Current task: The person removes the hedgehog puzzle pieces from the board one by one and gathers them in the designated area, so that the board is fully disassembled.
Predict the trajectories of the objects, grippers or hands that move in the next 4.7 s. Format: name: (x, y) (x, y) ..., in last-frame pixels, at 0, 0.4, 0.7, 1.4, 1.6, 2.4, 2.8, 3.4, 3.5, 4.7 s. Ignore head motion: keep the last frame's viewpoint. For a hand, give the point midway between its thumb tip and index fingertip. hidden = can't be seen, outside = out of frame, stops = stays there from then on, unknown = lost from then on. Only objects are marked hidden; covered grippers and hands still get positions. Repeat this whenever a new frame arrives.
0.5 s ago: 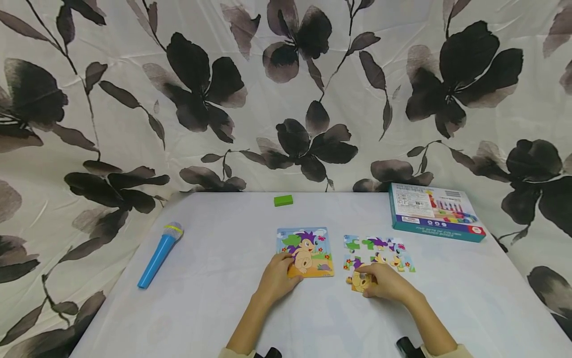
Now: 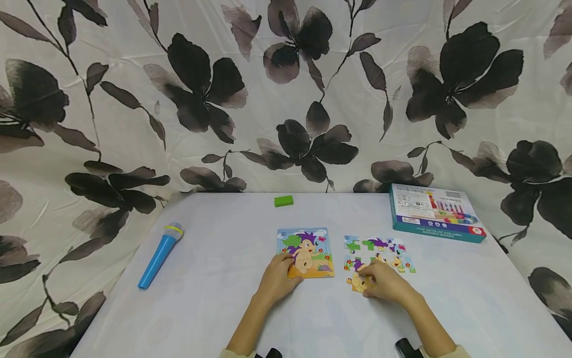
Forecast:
right hand: (351, 284) (353, 288) (354, 288) (353, 284) (353, 281) (357, 280) (355, 284) (354, 287) (353, 287) (291, 253)

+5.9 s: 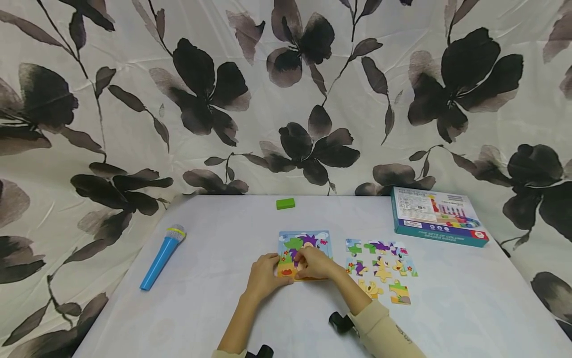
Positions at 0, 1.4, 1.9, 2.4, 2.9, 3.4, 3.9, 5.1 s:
orange and green corner puzzle piece with red spot: (287, 267) (307, 266) (331, 275) (345, 284) stops
right hand: (287, 267) (304, 258) (328, 267) (336, 270) (333, 274) (331, 281) stops

